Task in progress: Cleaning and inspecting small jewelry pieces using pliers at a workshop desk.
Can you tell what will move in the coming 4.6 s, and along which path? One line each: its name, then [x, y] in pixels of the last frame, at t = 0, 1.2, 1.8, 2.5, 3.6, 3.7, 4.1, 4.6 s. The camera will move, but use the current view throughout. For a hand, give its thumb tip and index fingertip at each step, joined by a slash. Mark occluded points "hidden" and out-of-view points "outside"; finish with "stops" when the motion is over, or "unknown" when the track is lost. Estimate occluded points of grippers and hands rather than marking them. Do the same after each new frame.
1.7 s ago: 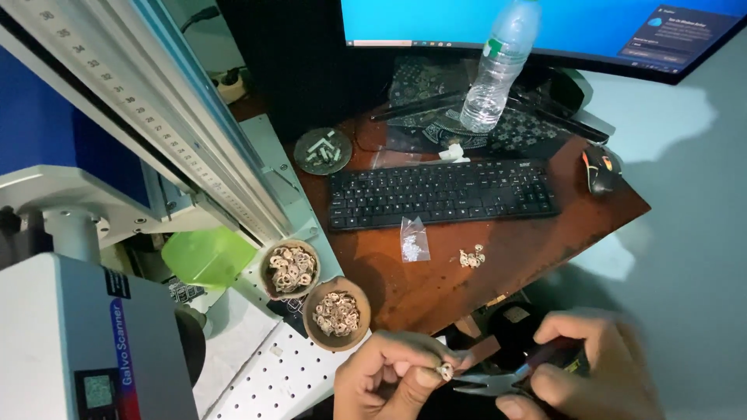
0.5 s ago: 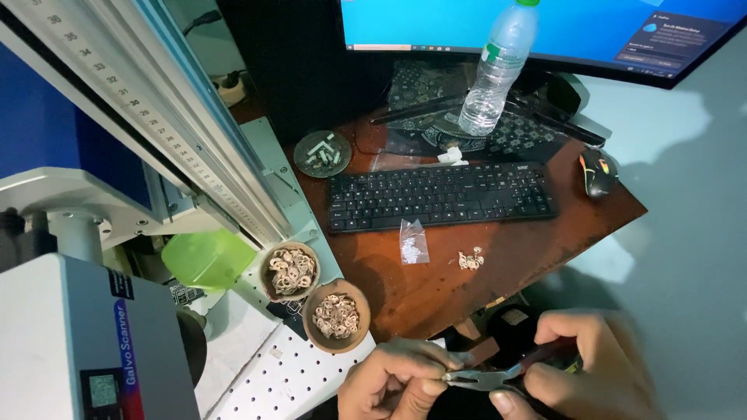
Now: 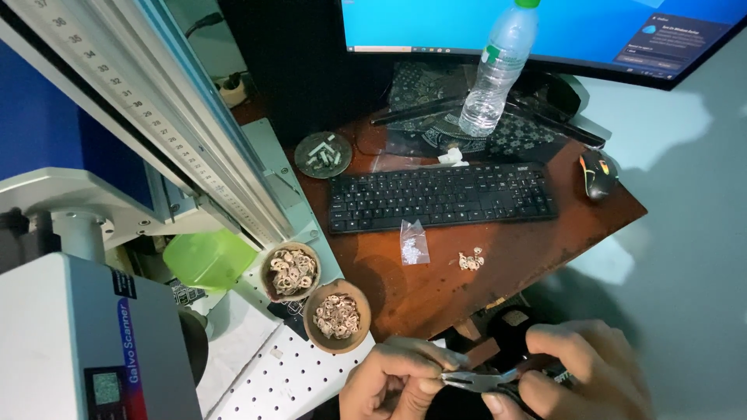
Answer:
small rose-gold pendant: [444, 377] [442, 379] [445, 385] [446, 395] [448, 400] [448, 401] [446, 393] [446, 402]
left hand: [435, 367]/[435, 367] [433, 367]/[437, 370] [433, 372]/[442, 385] [440, 376]/[448, 380] [441, 382]/[448, 384] [441, 384]/[451, 386] [444, 378]/[450, 380] [449, 385]/[451, 386]
right hand: [495, 383]/[533, 393] [493, 382]/[529, 395] [492, 379]/[537, 397] [505, 392]/[553, 389] [502, 391]/[540, 383] [500, 391]/[540, 384] [492, 392]/[528, 384] [498, 390]/[532, 383]

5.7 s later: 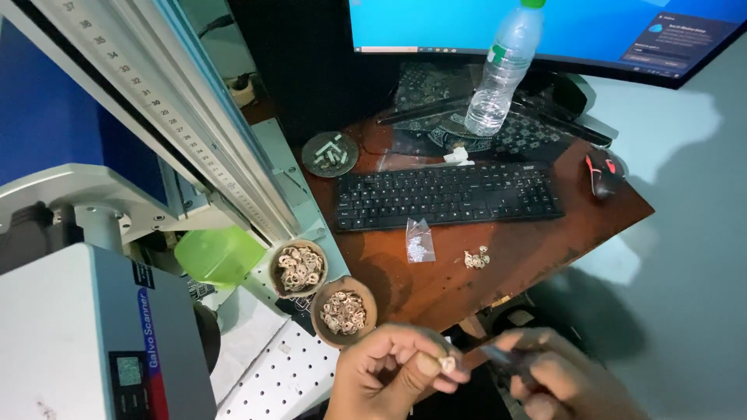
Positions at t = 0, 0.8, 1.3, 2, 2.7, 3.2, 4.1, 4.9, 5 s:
red-handled pliers: [514, 364] [495, 370] [495, 380] [469, 371] [466, 360] [499, 362] [551, 397] [541, 386] [544, 385]
small rose-gold pendant: [447, 364] [451, 343] [451, 352] [446, 351] [438, 325] [444, 335] [468, 410] [479, 404] [481, 404]
left hand: [439, 355]/[446, 350] [440, 341]/[442, 327] [443, 347]/[436, 342] [439, 348]/[432, 342] [435, 339]/[431, 327] [432, 344]/[431, 333] [455, 394]/[464, 399] [483, 395]/[476, 399] [465, 394]/[482, 399]
right hand: [524, 373]/[498, 365] [503, 381]/[479, 392] [474, 384]/[471, 389] [485, 374]/[461, 390] [474, 375]/[457, 368] [493, 378]/[465, 371] [510, 391]/[489, 402] [481, 412]/[491, 404] [482, 405]/outside

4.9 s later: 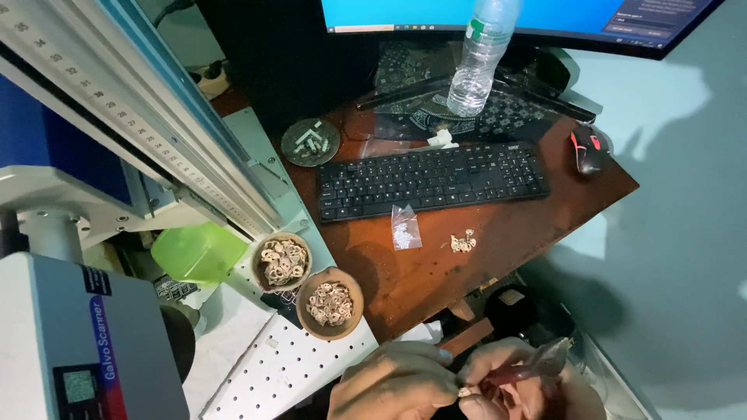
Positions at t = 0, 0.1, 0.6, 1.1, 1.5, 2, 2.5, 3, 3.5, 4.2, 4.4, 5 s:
red-handled pliers: [529, 369] [531, 367] [500, 227] [496, 219] [508, 220] [497, 219] [500, 224] [503, 229] [455, 309] [476, 303] [470, 283] [412, 243]
small rose-gold pendant: hidden hidden hidden hidden hidden hidden hidden hidden [407, 306] [428, 307] [409, 292] [345, 265]
left hand: [462, 388]/[457, 390] [443, 388]/[463, 390] [396, 334]/[402, 320] [328, 301]/[351, 290] [326, 319]/[346, 324] [333, 307]/[333, 322] [350, 293]/[349, 305] [390, 302]/[394, 280] [397, 313]/[409, 285] [420, 318]/[429, 301] [405, 304]/[410, 290] [340, 279]/[345, 263]
right hand: [470, 397]/[480, 389] [470, 391]/[501, 407] [475, 251]/[489, 257] [473, 234]/[489, 244] [486, 227]/[493, 242] [482, 226]/[492, 243] [482, 226]/[493, 244] [487, 244]/[481, 238] [412, 315]/[406, 312] [432, 309]/[431, 315] [436, 288]/[423, 294] [418, 249]/[411, 241]

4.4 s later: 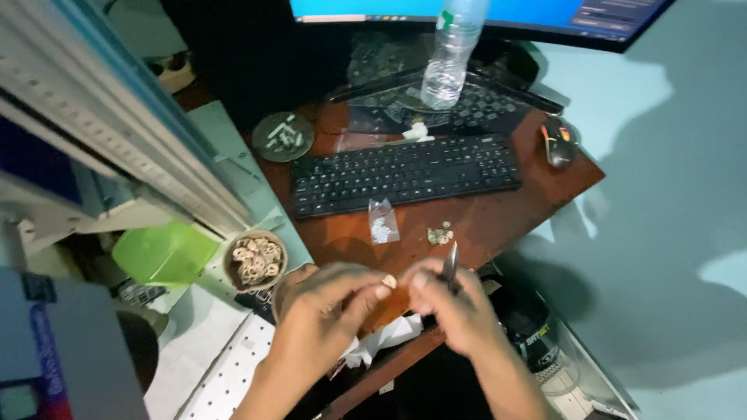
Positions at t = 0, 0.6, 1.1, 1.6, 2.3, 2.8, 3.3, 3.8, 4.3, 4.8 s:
red-handled pliers: [449, 271] [392, 234] [391, 234] [388, 232] [387, 235] [391, 234] [391, 236] [394, 237] [396, 238] [418, 246]
small rose-gold pendant: [389, 281] [323, 256] [324, 259] [325, 259] [326, 260] [326, 262] [328, 263] [329, 262] [328, 264] [357, 279]
small clear bag of stones: [383, 223] [383, 223] [383, 223] [377, 224] [373, 227] stops
left hand: [384, 294]/[389, 280] [318, 271]/[322, 254] [317, 271]/[324, 257] [318, 272]/[324, 258] [319, 274]/[326, 260] [321, 278]/[326, 260] [320, 277]/[327, 261] [322, 276]/[328, 260] [322, 276]/[329, 263] [342, 292]/[355, 275]
right hand: [416, 277]/[403, 284] [398, 240]/[391, 233] [397, 240]/[388, 239] [389, 240]/[380, 239] [392, 243]/[379, 236] [391, 239]/[381, 244] [391, 243]/[378, 249] [398, 244]/[389, 245] [399, 245]/[386, 249] [407, 255]/[408, 259]

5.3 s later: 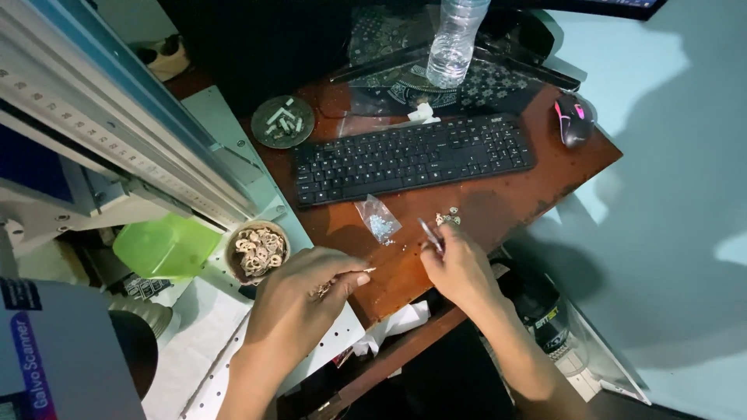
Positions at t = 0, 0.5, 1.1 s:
red-handled pliers: [433, 238] [409, 243] [476, 305]
small rose-gold pendant: [369, 270] [368, 268] [413, 304]
left hand: [361, 281]/[366, 271] [359, 280]/[364, 268] [411, 318]/[409, 303]
right hand: [424, 249]/[432, 254] [409, 252]/[413, 252] [437, 299]/[437, 307]

